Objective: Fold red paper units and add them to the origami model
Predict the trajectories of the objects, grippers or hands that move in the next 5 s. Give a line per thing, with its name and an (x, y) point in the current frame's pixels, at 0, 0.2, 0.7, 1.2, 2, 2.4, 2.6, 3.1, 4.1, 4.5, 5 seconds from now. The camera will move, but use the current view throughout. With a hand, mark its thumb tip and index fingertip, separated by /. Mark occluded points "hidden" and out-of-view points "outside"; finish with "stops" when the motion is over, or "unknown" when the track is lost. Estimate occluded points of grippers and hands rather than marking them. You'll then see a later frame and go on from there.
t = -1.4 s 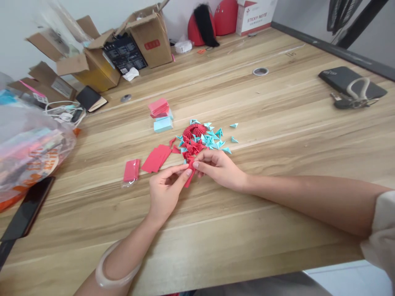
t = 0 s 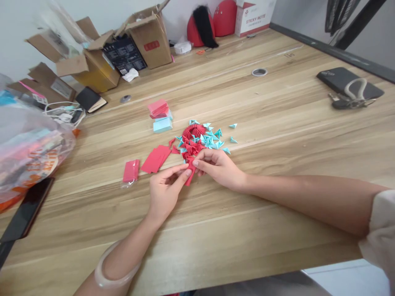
small red folding paper: (191, 172) (191, 172) (191, 172) (193, 174) (196, 180) (197, 182) (197, 182) (192, 174) (189, 170) stops
left hand: (191, 171)/(189, 165) (191, 172)/(190, 166) (193, 173)/(190, 168) (196, 174)/(192, 170) (198, 178)/(190, 180) (197, 179)/(189, 184) (198, 179)/(190, 183) (193, 173)/(190, 171) (189, 170)/(186, 164) stops
right hand: (192, 163)/(194, 168) (192, 163)/(194, 169) (191, 164)/(195, 169) (191, 165)/(196, 170) (192, 172)/(196, 176) (193, 176)/(195, 178) (192, 175)/(195, 178) (192, 165)/(193, 170) (193, 160)/(194, 168) stops

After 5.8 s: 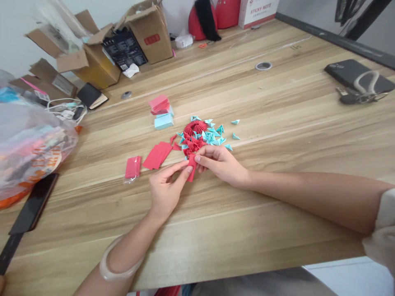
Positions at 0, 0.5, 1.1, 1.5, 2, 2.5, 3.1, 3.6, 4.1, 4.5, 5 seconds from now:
small red folding paper: (192, 166) (192, 166) (192, 166) (193, 167) (196, 171) (199, 173) stops
left hand: (191, 169)/(190, 161) (191, 170)/(191, 161) (191, 170)/(192, 161) (192, 170)/(190, 162) (196, 171)/(196, 168) (198, 173)/(194, 173) (200, 176)/(194, 185) stops
right hand: (193, 158)/(195, 165) (192, 158)/(195, 165) (193, 158)/(195, 165) (194, 159)/(195, 165) (194, 162)/(198, 169) (194, 165)/(199, 171) (195, 170)/(199, 174) stops

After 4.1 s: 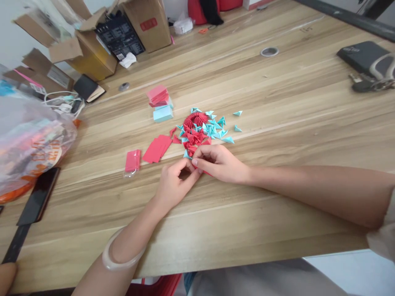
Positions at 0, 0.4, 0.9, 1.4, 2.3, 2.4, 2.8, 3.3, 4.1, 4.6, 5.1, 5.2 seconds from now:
left hand: (201, 170)/(193, 178) (200, 169)/(193, 178) (200, 169)/(193, 179) (200, 169)/(193, 178) (195, 164)/(189, 161) (192, 162)/(187, 160) (192, 160)/(189, 157) (192, 161)/(189, 155) (193, 162)/(191, 156) (192, 162)/(191, 159) stops
right hand: (195, 163)/(200, 169) (194, 163)/(199, 170) (194, 164)/(200, 169) (194, 163)/(199, 169) (192, 155)/(196, 163) (191, 155)/(195, 162) (191, 156)/(195, 159) (191, 155)/(195, 158) (191, 157)/(196, 164) (192, 159)/(198, 166) stops

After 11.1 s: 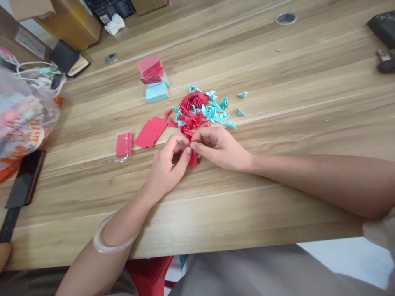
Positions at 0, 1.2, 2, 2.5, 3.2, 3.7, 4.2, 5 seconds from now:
small red folding paper: (193, 155) (190, 152) (188, 148) (191, 139) stops
left hand: (192, 150)/(191, 148) (191, 149)/(189, 144) (186, 147)/(186, 141) stops
right hand: (191, 148)/(196, 153) (185, 143)/(196, 150) (188, 139)/(197, 150) (192, 129)/(201, 141) (194, 126)/(201, 142) (188, 136)/(196, 148) (186, 142)/(197, 152) (185, 145)/(198, 155)

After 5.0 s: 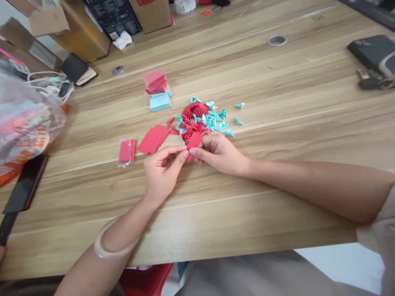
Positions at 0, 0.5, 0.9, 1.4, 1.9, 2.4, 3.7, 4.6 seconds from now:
right hand: (187, 152)/(199, 161) (189, 153)/(196, 160) (189, 154)/(196, 161) (188, 157)/(198, 162) (187, 159)/(192, 163) (188, 160)/(191, 164) stops

